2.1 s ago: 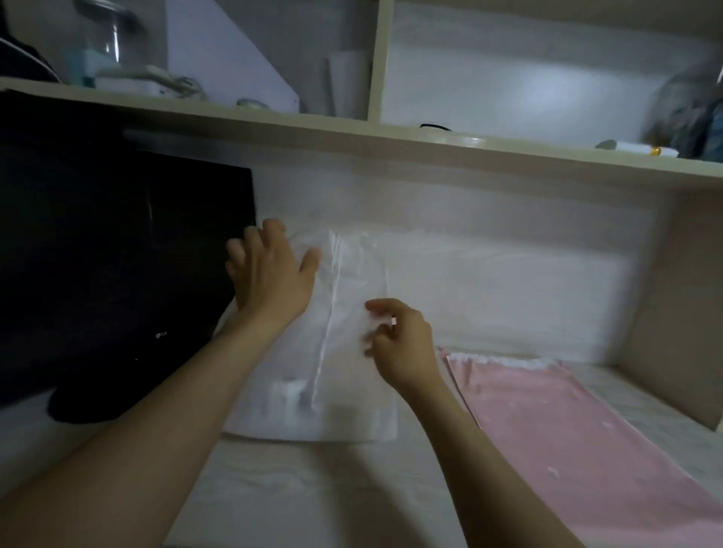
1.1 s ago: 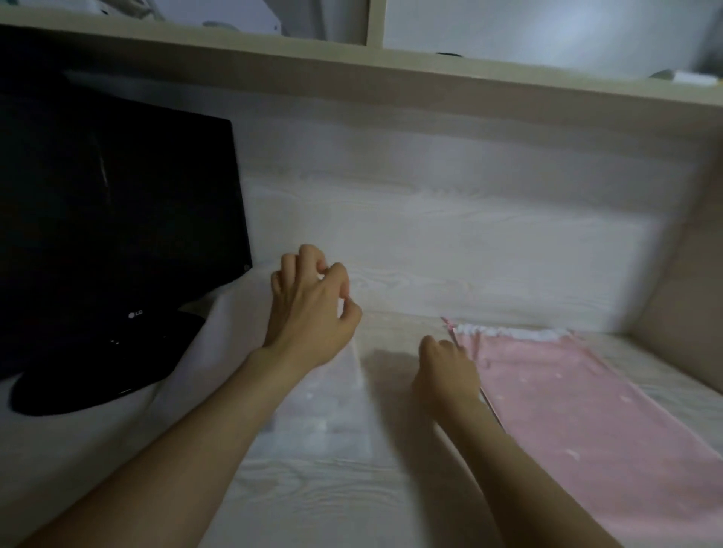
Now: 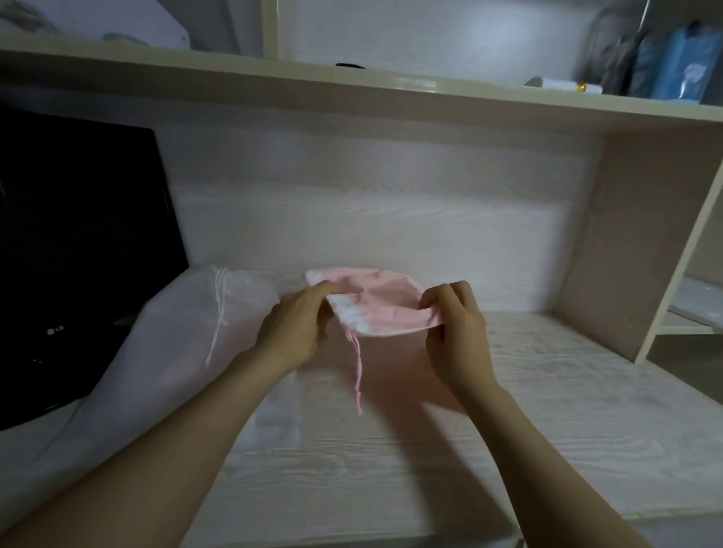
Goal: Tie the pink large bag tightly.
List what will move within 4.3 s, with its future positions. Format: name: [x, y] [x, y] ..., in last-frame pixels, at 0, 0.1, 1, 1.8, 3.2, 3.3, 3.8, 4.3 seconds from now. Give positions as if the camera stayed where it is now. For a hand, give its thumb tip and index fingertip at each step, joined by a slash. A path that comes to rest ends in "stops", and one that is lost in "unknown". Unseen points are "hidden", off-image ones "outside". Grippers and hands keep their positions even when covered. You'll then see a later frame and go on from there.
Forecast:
large pink drawstring bag: [386, 328] [387, 334] [406, 373] [388, 356] [392, 354] [398, 355] stops
left hand: [323, 317]/[348, 292] [322, 298]/[341, 292] [384, 391]/[361, 403] [300, 359]/[304, 359] [252, 352]/[265, 340] [248, 352]/[260, 335] [274, 337]/[290, 322] [324, 355]/[300, 388]
right hand: [451, 331]/[424, 307] [446, 328]/[421, 312] [386, 381]/[419, 369] [426, 364]/[445, 340] [494, 363]/[498, 346] [507, 375]/[513, 362] [488, 372]/[472, 350] [481, 395]/[476, 389]

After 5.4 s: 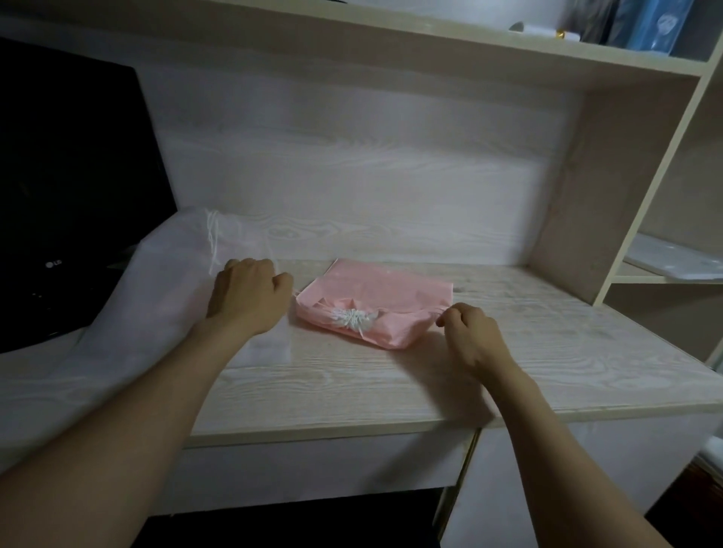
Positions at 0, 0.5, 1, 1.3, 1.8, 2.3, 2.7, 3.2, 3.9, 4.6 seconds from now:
left hand: [273, 273]/[262, 295] [276, 291]/[280, 284] [330, 256]/[346, 240] [347, 268]/[378, 240] [360, 283]/[359, 290] [382, 297]/[388, 303] [378, 286]/[378, 303] [354, 285]/[357, 286] [357, 288]/[356, 298] [327, 290]/[324, 292]
right hand: [446, 307]/[439, 326] [440, 304]/[439, 302] [404, 255]/[392, 249] [363, 265]/[362, 283] [419, 281]/[410, 277] [420, 256]/[413, 243] [401, 269]/[392, 248] [360, 288]/[355, 287] [367, 275]/[367, 294] [358, 291]/[360, 299]

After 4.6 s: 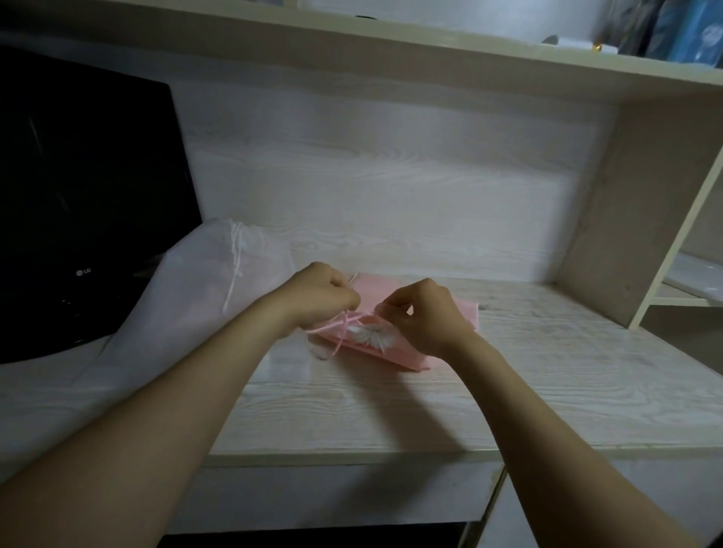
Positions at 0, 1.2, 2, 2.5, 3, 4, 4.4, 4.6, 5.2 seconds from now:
large pink drawstring bag: [398, 320] [405, 321] [407, 328] [409, 329] [405, 329] [426, 341] [426, 336] [427, 335] [435, 340]
left hand: [350, 306]/[346, 308] [355, 294]/[360, 310] [383, 297]/[397, 307] [381, 302]/[385, 309] [381, 318]/[383, 329] [382, 318]/[387, 326] [374, 322]/[382, 322] [374, 327]/[385, 320] [381, 323]/[395, 313]
right hand: [381, 308]/[382, 315] [391, 319]/[410, 329] [395, 292]/[388, 300] [409, 293]/[403, 303] [416, 305]/[399, 301] [369, 328]/[376, 306] [380, 317]/[388, 317] [381, 318]/[388, 324] [389, 310]/[384, 321]

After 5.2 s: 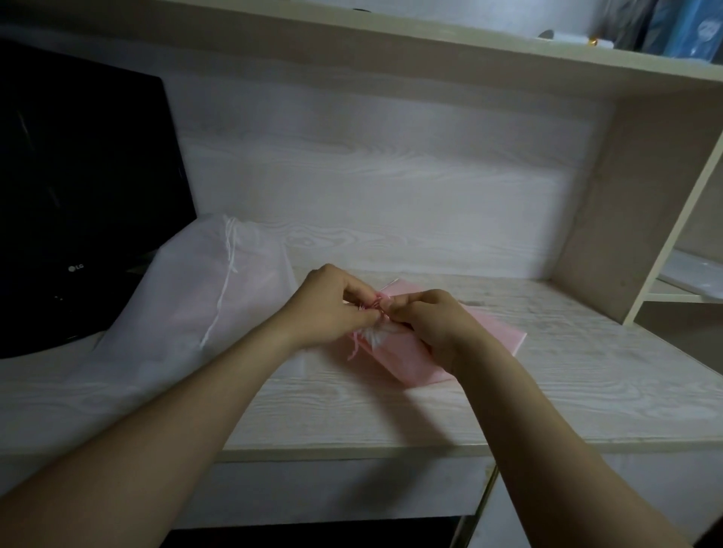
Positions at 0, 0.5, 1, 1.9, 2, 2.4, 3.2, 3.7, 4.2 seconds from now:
large pink drawstring bag: [429, 336] [426, 331] [420, 335] [426, 325] [426, 324] [421, 256] [279, 251] [239, 288] [231, 306]
left hand: [376, 318]/[389, 308] [346, 236]/[343, 266] [338, 297]/[333, 304] [349, 319]/[351, 304] [346, 297]/[346, 292] [367, 204]/[360, 204] [206, 94]/[179, 96] [237, 208]/[214, 169] [242, 285]/[230, 241]
right hand: [383, 306]/[379, 317] [390, 295]/[386, 308] [398, 312]/[397, 316] [416, 280]/[416, 283] [418, 268]/[422, 269] [459, 252]/[504, 197] [364, 210]/[376, 206] [313, 254]/[314, 252] [286, 273]/[292, 262]

